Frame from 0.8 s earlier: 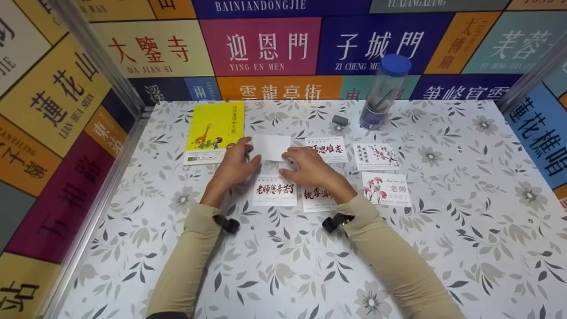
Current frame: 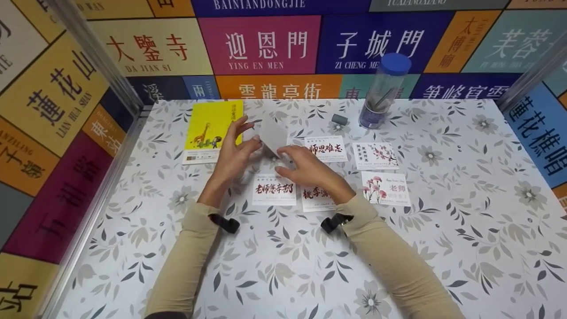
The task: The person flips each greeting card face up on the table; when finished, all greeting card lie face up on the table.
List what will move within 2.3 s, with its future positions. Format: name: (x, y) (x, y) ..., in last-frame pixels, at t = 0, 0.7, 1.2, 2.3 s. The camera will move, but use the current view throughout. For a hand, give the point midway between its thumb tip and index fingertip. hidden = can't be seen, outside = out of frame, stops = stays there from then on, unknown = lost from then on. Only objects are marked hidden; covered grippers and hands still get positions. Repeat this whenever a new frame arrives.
left hand: (260, 122) (282, 149) (276, 152) (271, 154)
right hand: (282, 156) (293, 135) (298, 148) (284, 163)

